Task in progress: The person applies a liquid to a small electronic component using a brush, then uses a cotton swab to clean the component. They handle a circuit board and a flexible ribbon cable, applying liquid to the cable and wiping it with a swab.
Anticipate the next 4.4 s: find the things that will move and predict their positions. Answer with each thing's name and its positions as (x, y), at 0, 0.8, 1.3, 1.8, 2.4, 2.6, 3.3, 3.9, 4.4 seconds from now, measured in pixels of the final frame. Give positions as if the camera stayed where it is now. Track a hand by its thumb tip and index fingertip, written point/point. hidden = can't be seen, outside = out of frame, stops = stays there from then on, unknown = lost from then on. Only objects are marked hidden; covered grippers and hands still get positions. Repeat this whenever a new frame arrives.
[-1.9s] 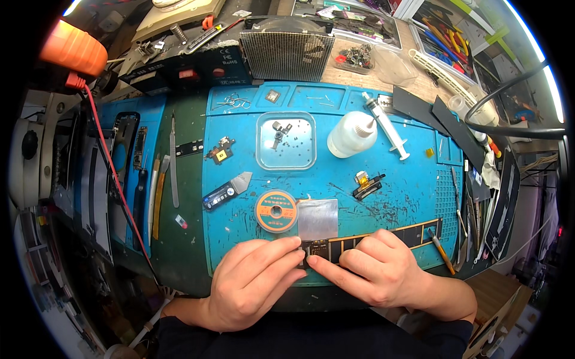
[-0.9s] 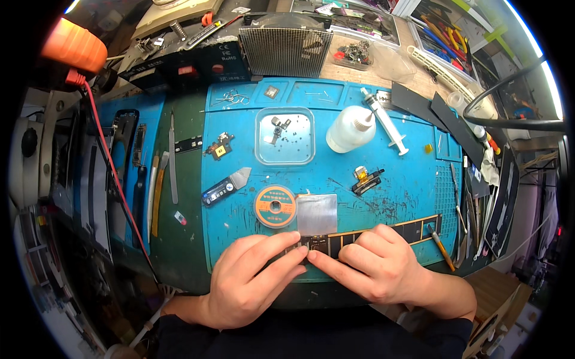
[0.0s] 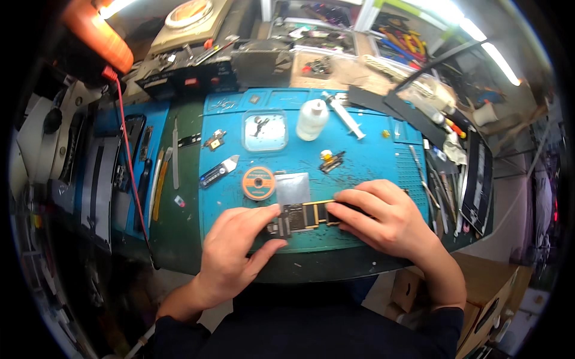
long black circuit board with gold edges: (340, 211) (394, 161) (397, 172) stops
small black connector with flex cable: (275, 228) (273, 214) (270, 209) (270, 213) (270, 213) (270, 213) (270, 213) (270, 213) (280, 215)
translucent plastic squeeze bottle: (312, 120) (312, 120) (312, 120) (312, 120) (332, 167) (332, 199) (334, 191) (310, 126) (310, 126)
cotton swab: hidden hidden hidden hidden (382, 207) (365, 208) (365, 211) (358, 208) (303, 208)
left hand: (278, 242)/(275, 208) (269, 227)/(268, 215) (262, 222)/(264, 214) (250, 215)/(249, 198) (315, 173)/(346, 140) (301, 196)/(342, 184) (304, 191)/(340, 176) (287, 130)/(285, 100) (269, 231)/(274, 216)
right hand: (347, 229)/(333, 206) (384, 157)/(391, 141) (458, 192)/(458, 188) (434, 191)/(434, 181) (391, 216)/(389, 214) (375, 217)/(372, 214) (376, 221)/(372, 217) (368, 216)/(366, 211) (325, 214)/(313, 206)

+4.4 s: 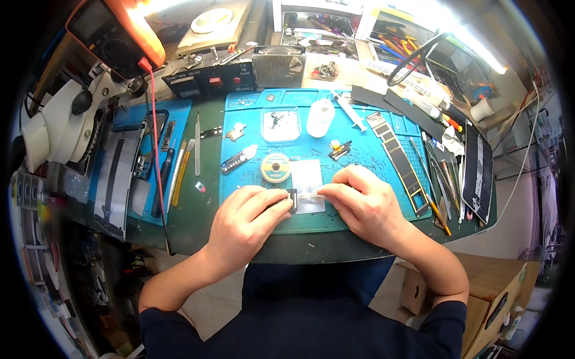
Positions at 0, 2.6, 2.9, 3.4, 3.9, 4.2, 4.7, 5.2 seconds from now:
cotton swab: (314, 195) (310, 199) (312, 212) (309, 196) (310, 198) (311, 204) (308, 194) (310, 196)
right hand: (335, 200)/(323, 192) (333, 210)/(315, 198) (334, 215)/(315, 204) (332, 209)/(316, 194) (333, 211)/(315, 197) (333, 210)/(315, 196) stops

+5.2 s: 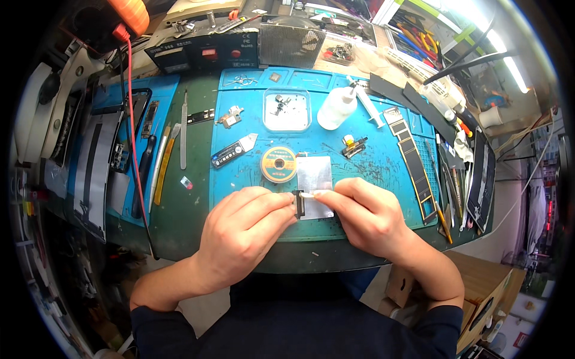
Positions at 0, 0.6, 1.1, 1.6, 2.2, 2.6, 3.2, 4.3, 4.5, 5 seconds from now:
small black connector with flex cable: (299, 204) (299, 204) (300, 204) (300, 203) (300, 203) (301, 203) (300, 202) (301, 206) (301, 210) (303, 215)
cotton swab: (315, 196) (315, 201) (316, 202) (318, 192) (314, 201) (324, 188) (312, 207) (322, 191) stops
right hand: (337, 210)/(320, 193) (337, 213)/(320, 197) (338, 212)/(320, 196) (339, 212)/(323, 193) (341, 210)/(326, 192) (344, 199)/(328, 181) (332, 221)/(319, 204) (349, 199)/(332, 185) (348, 206)/(333, 188) (345, 221)/(327, 193)

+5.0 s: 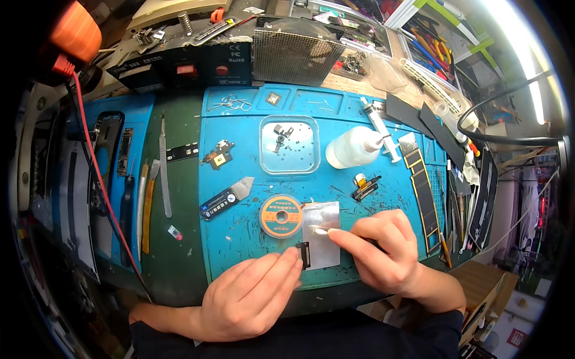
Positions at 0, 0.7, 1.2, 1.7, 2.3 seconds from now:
small black connector with flex cable: (305, 256) (289, 249) (300, 263) (303, 272) (291, 254)
cotton swab: (329, 233) (347, 245) (353, 253) (350, 259) (370, 260)
left hand: (286, 280)/(291, 264) (270, 255)/(277, 242) (287, 273)/(287, 242) (294, 280)/(293, 247) (268, 273)/(281, 258)
right hand: (349, 260)/(332, 237) (331, 259)/(324, 235) (319, 271)/(311, 260) (318, 275)/(309, 266) (336, 252)/(345, 249)

